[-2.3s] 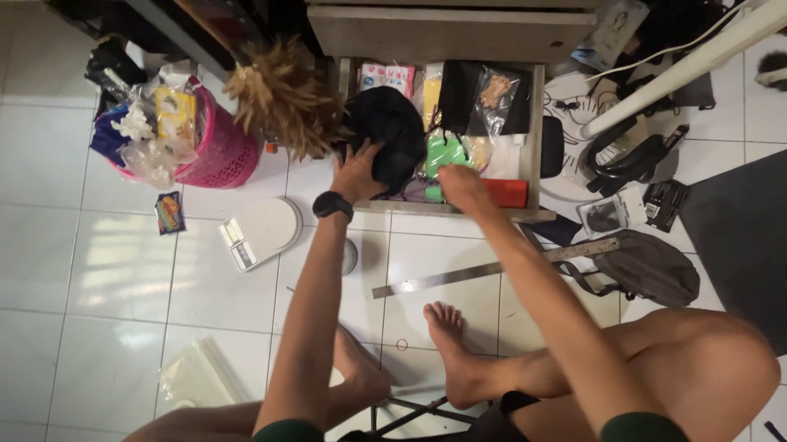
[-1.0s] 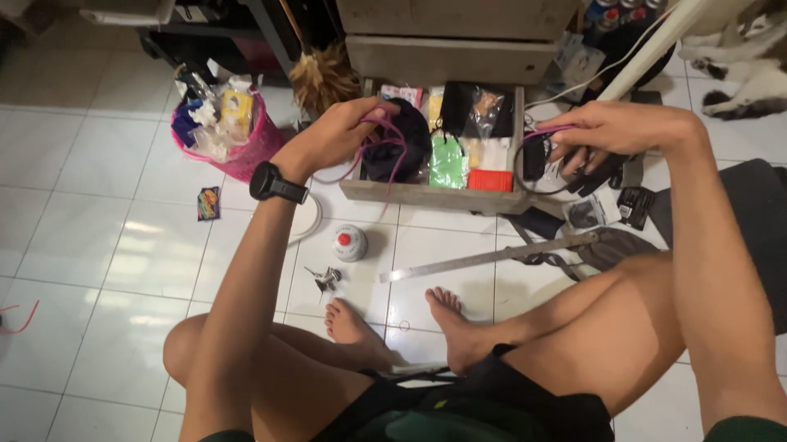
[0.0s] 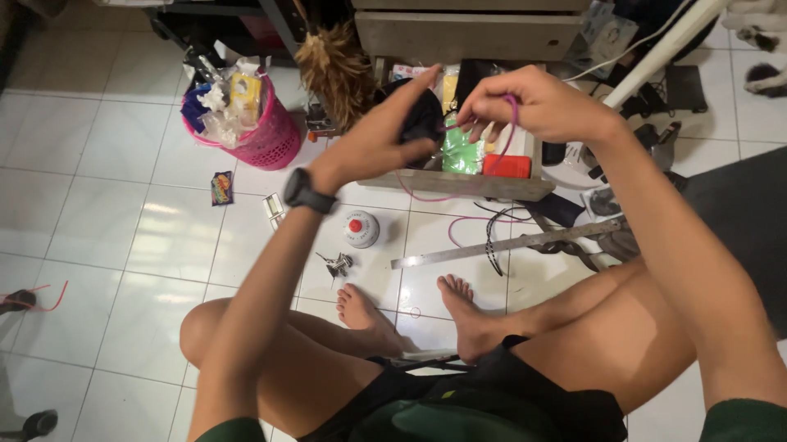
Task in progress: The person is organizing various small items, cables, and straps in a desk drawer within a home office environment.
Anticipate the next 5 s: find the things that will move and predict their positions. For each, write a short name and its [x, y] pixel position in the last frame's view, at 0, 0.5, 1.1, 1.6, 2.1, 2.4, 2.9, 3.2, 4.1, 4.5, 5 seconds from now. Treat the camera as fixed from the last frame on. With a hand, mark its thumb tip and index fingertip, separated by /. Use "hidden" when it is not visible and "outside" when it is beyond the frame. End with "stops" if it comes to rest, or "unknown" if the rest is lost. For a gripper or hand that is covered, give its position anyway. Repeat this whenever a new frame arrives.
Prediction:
long purple cord: [507, 117] [457, 109] [433, 134] [425, 122] [426, 135] [367, 97] [375, 104] [378, 125] [376, 112] [394, 117] [402, 119]
left hand: [436, 142]/[439, 85] [409, 115]/[421, 143] [426, 117]/[441, 136] [404, 136]/[415, 159] [413, 141]/[432, 147] [363, 91]/[383, 66] [365, 98]/[379, 69] [362, 115]/[396, 97] [349, 103]/[371, 121] [369, 109]/[377, 136] [371, 103]/[380, 107]
right hand: [478, 105]/[466, 117] [528, 107]/[493, 62] [456, 159]/[428, 104] [448, 98]/[443, 103] [437, 110]/[441, 120] [421, 135]/[415, 149] [416, 154]/[412, 161] [428, 118]/[423, 131] [409, 122]/[400, 129] [398, 143]/[400, 137] [413, 120]/[417, 116]

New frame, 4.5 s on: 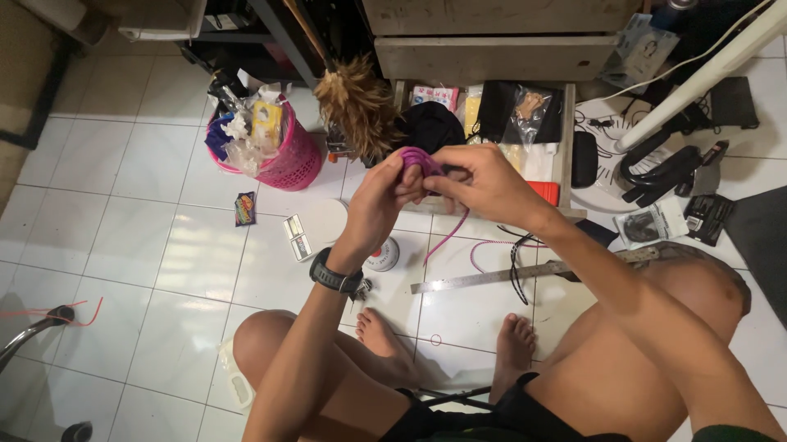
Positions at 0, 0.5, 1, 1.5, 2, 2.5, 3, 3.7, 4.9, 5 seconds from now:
long purple cord: [421, 162] [429, 164] [435, 190] [424, 173] [450, 175] [432, 171] [437, 173] [426, 147] [447, 207] [452, 212]
left hand: [395, 156]/[403, 182] [397, 153]/[406, 153] [429, 168]/[425, 167] [400, 153]/[410, 155] [423, 175]/[426, 151] [434, 186]/[425, 149] [432, 185]/[436, 160] [416, 166]/[423, 158] [439, 204]/[441, 153] [439, 211]/[446, 172]
right hand: [425, 188]/[427, 180] [441, 165]/[445, 159] [439, 176]/[426, 187] [431, 171]/[438, 174] [435, 180]/[445, 179] [444, 166]/[451, 167] [439, 169]/[445, 172] [452, 150]/[451, 143] [439, 192]/[442, 168] [441, 195]/[443, 171]

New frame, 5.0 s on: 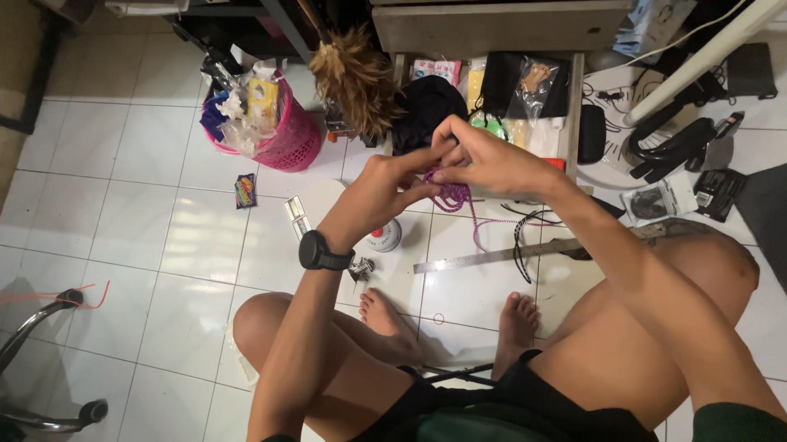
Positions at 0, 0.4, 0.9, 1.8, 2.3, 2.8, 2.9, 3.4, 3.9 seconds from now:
long purple cord: [450, 190] [449, 187] [433, 160] [451, 173] [449, 155] [424, 124] [427, 125] [440, 140] [469, 166]
left hand: [436, 190]/[443, 149] [435, 177]/[434, 162] [434, 171]/[431, 148] [429, 169]/[433, 160] [424, 154]/[428, 143] [402, 128]/[400, 119] [405, 129]/[405, 123] [423, 140]/[420, 132] [448, 173]/[443, 161]
right hand: [439, 173]/[441, 149] [439, 168]/[427, 182] [433, 160]/[439, 164] [448, 136]/[446, 140] [436, 93]/[436, 100] [417, 158]/[414, 150] [426, 160]/[423, 149] [456, 178]/[444, 167] [456, 128]/[456, 137]

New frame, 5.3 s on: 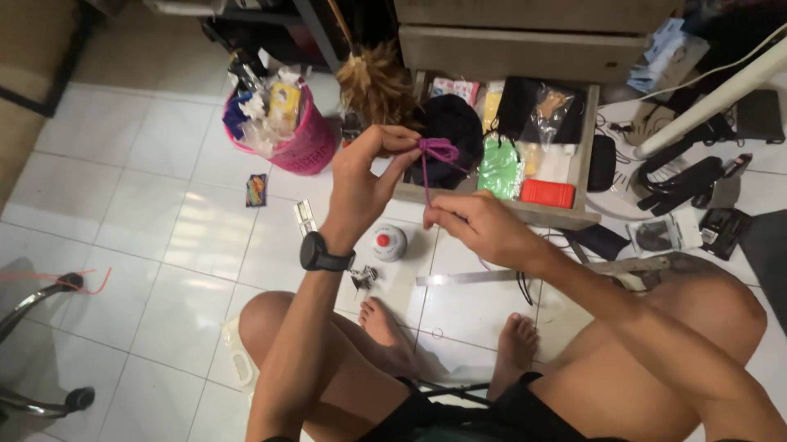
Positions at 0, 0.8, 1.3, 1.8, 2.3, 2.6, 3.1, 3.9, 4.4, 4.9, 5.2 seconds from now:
long purple cord: [435, 150] [432, 149] [467, 179] [431, 135] [437, 165] [469, 199] [434, 129] [434, 149] [427, 157] [421, 158] [434, 138]
left hand: [416, 155]/[408, 144] [409, 158]/[411, 144] [451, 190]/[450, 172] [407, 150]/[413, 126] [440, 173]/[438, 154] [452, 206]/[463, 188] [416, 147]/[427, 129] [438, 160]/[434, 138] [437, 161]/[429, 135] [432, 161]/[423, 140] [430, 155]/[425, 145]
right hand: [436, 214]/[429, 217] [446, 169]/[441, 168] [461, 125]/[467, 140] [446, 160]/[442, 179] [464, 173]/[463, 160] [476, 148]/[474, 144] [452, 166]/[456, 154] [443, 158]/[440, 147] [445, 145]/[442, 133] [447, 148]/[443, 136] [445, 153]/[442, 139]

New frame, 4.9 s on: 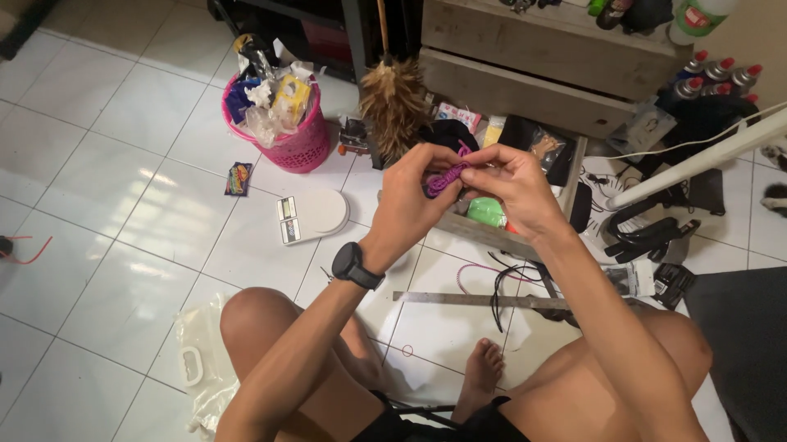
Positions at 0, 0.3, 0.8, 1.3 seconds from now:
long purple cord: [445, 178] [461, 161] [466, 174] [471, 197]
left hand: [459, 182]/[455, 160] [457, 176]/[453, 166] [458, 180]/[458, 173] [458, 189]/[458, 183]

